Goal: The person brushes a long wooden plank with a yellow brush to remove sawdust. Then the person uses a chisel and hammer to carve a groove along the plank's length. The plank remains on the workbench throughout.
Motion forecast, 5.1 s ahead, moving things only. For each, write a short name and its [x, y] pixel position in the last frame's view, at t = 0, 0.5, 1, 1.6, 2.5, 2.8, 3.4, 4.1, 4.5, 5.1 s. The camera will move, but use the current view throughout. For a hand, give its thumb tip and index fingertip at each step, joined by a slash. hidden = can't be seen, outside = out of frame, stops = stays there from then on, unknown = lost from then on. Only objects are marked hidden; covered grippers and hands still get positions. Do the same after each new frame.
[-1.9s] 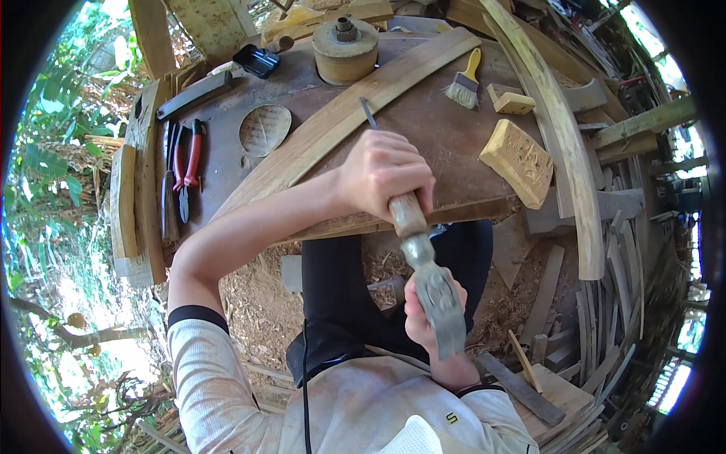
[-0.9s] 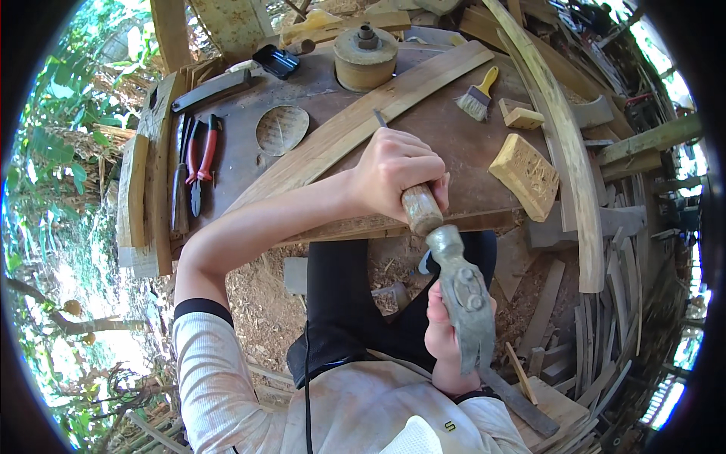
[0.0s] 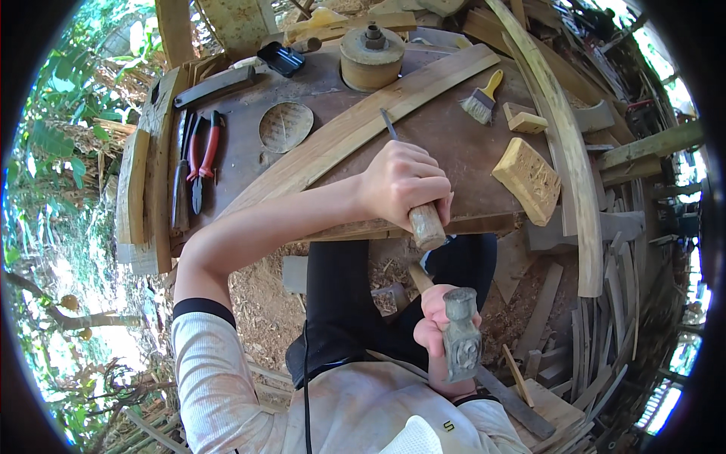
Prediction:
wooden-handled chisel: [423, 216] [420, 225] [419, 229] [424, 231] [423, 229] [424, 230] [424, 231] [426, 227] [425, 222] [416, 199]
claw hammer: [456, 326] [451, 327] [439, 316] [444, 329] [447, 308] [449, 322] [455, 316] [441, 299] [447, 292] [442, 286]
left hand: [439, 212]/[430, 204] [438, 209]/[421, 208] [432, 227]/[424, 214] [431, 230]/[425, 213] [432, 225]/[422, 209] [431, 226]/[424, 210] [427, 226]/[422, 209] [421, 225]/[427, 210] [433, 220]/[428, 208] [441, 176]/[423, 182]
right hand: [407, 332]/[422, 300] [403, 317]/[417, 309] [399, 316]/[415, 309] [398, 312]/[413, 309] [409, 301]/[419, 300] [410, 310]/[416, 308] [422, 301]/[419, 303] [415, 299]/[416, 297] [423, 290]/[420, 283] [425, 284]/[417, 285]

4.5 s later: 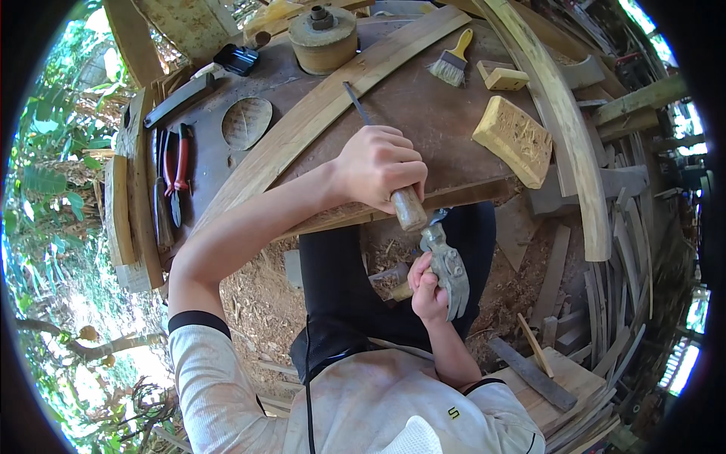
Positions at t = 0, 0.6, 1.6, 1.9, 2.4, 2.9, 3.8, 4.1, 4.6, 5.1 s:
wooden-handled chisel: [405, 201] [387, 178] [267, 57] [311, 101] [384, 199] [385, 202] [393, 203] [391, 203] [397, 203] [399, 202]
claw hammer: [442, 271] [437, 265] [430, 264] [427, 264] [437, 273] [428, 308] [427, 293] [423, 281] [427, 300] [440, 302]
left hand: [414, 197]/[406, 186] [412, 149]/[392, 158] [313, 37]/[311, 65] [360, 86]/[338, 104] [391, 207]/[387, 183] [393, 208]/[386, 184] [397, 202]/[391, 181] [397, 200]/[392, 180] stops
right hand: [416, 272]/[414, 265] [418, 266]/[411, 267] [417, 260]/[407, 265] [413, 259]/[403, 263] [414, 280]/[412, 269] [380, 334]/[406, 287] [404, 326]/[408, 290] [403, 316]/[407, 291] [397, 317]/[402, 288] [395, 291]/[409, 283]

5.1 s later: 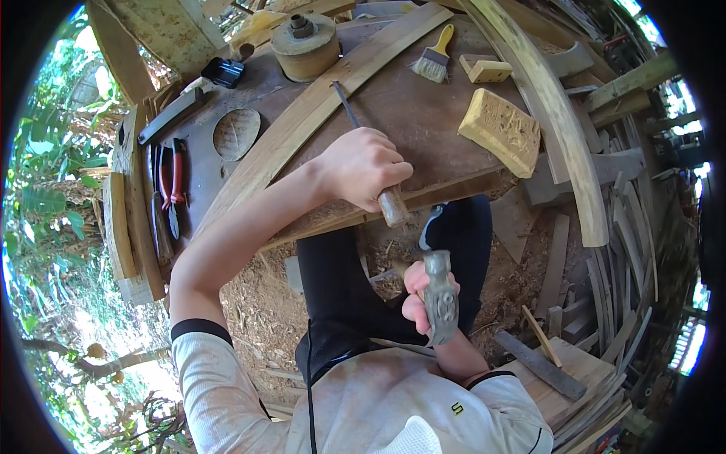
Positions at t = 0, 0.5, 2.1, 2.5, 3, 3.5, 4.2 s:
wooden-handled chisel: [390, 201] [383, 195] [381, 199] [384, 199] [384, 197] [382, 195] [280, 114]
claw hammer: [438, 297] [420, 279] [422, 298] [413, 271] [417, 267] [425, 281] [428, 265]
left hand: [386, 195]/[384, 179] [389, 190]/[382, 175] [382, 195]/[379, 176] [382, 197]/[382, 174] [382, 194]/[381, 173] [384, 192]/[380, 174] [328, 90]/[320, 104]
right hand: [392, 290]/[405, 281] [395, 300]/[400, 280] [386, 301]/[398, 280] [393, 295]/[398, 279] [389, 294]/[401, 280] [391, 292]/[398, 274] [416, 277]/[404, 271]

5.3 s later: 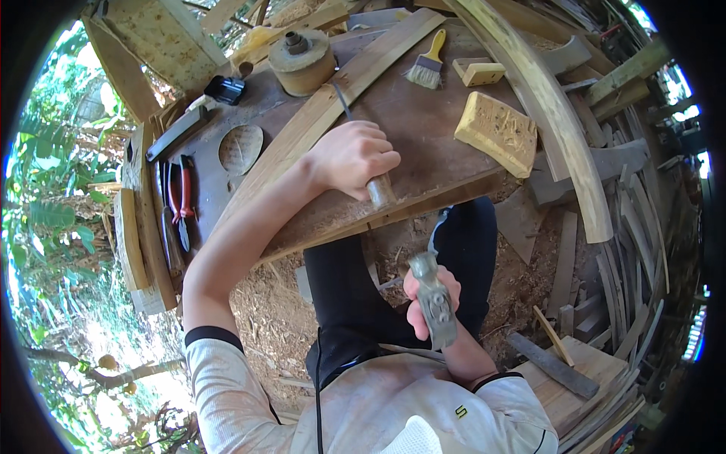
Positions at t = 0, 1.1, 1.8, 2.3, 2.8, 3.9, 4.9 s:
wooden-handled chisel: [378, 187] [371, 186] [375, 201] [378, 196] [369, 186] [379, 203] [371, 187]
claw hammer: [433, 300] [420, 274] [425, 281] [421, 273] [412, 260] [426, 272] [409, 265]
left hand: [369, 188]/[372, 166] [369, 194]/[367, 170] [371, 206]/[371, 180] [369, 205]/[372, 173] [369, 196]/[366, 167] [372, 206]/[374, 175] [373, 197]/[370, 166]
right hand: [389, 315]/[402, 277] [383, 299]/[399, 269] [395, 311]/[403, 278] [387, 314]/[402, 283] [380, 289]/[397, 260] [399, 302]/[407, 271] [377, 293]/[392, 267]

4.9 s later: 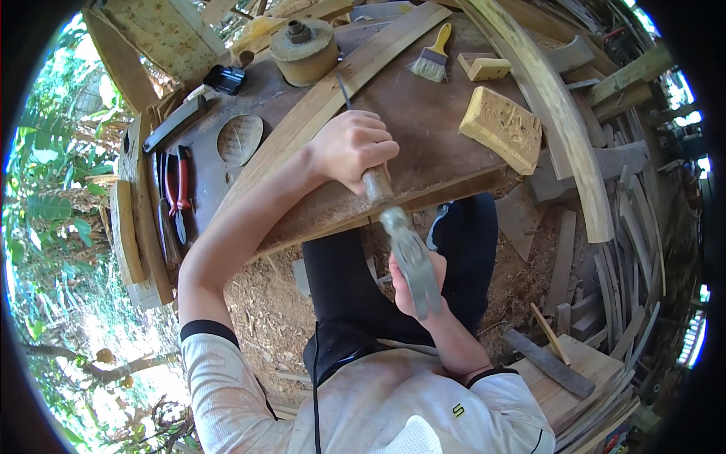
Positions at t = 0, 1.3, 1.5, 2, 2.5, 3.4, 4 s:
wooden-handled chisel: [375, 179] [372, 196] [378, 199] [386, 200] [391, 198] [382, 195] [391, 193]
claw hammer: [412, 260] [419, 270] [415, 269] [435, 288] [417, 268] [415, 284] [434, 266]
left hand: [377, 190]/[375, 158] [385, 204]/[373, 175] [382, 205]/[377, 175] [383, 200]/[380, 175] [386, 195]/[385, 176] [394, 191]/[387, 176] [398, 190]/[386, 169]
right hand: [379, 288]/[394, 262] [380, 316]/[399, 274] [379, 319]/[397, 275] [399, 296]/[407, 277] [392, 299]/[404, 280] [379, 312]/[395, 280] [414, 289]/[407, 266]

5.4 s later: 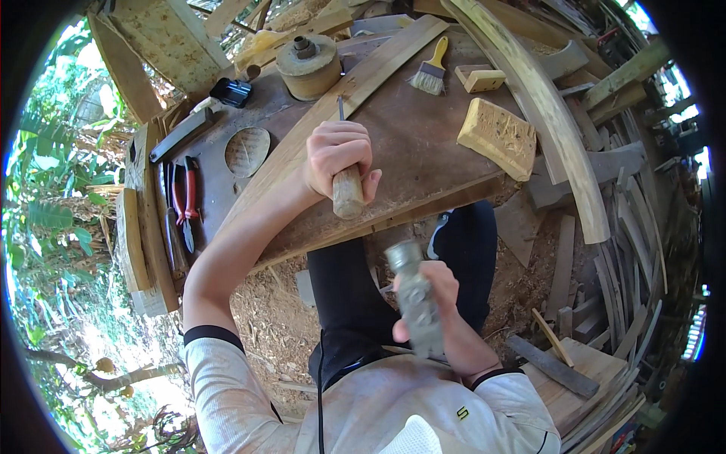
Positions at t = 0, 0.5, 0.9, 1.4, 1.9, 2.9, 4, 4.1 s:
wooden-handled chisel: [347, 182] [357, 190] [364, 193] [370, 197] [369, 196] [252, 87] [372, 197] [371, 198]
claw hammer: [416, 300] [382, 301] [395, 305] [387, 296] [397, 276] [402, 125] [408, 131] [431, 139]
left hand: [375, 171]/[354, 171] [380, 173]/[362, 172] [386, 181]/[366, 176] [391, 198]/[372, 178] [394, 197]/[373, 176] [267, 70]/[264, 85] [377, 207]/[376, 175] [377, 205]/[373, 175]
right hand: [378, 327]/[398, 283] [367, 296]/[376, 282] [363, 319]/[386, 281] [358, 319]/[375, 269] [368, 313]/[391, 273] [384, 51]/[379, 88] [414, 58]/[388, 91] [453, 95]/[408, 120]

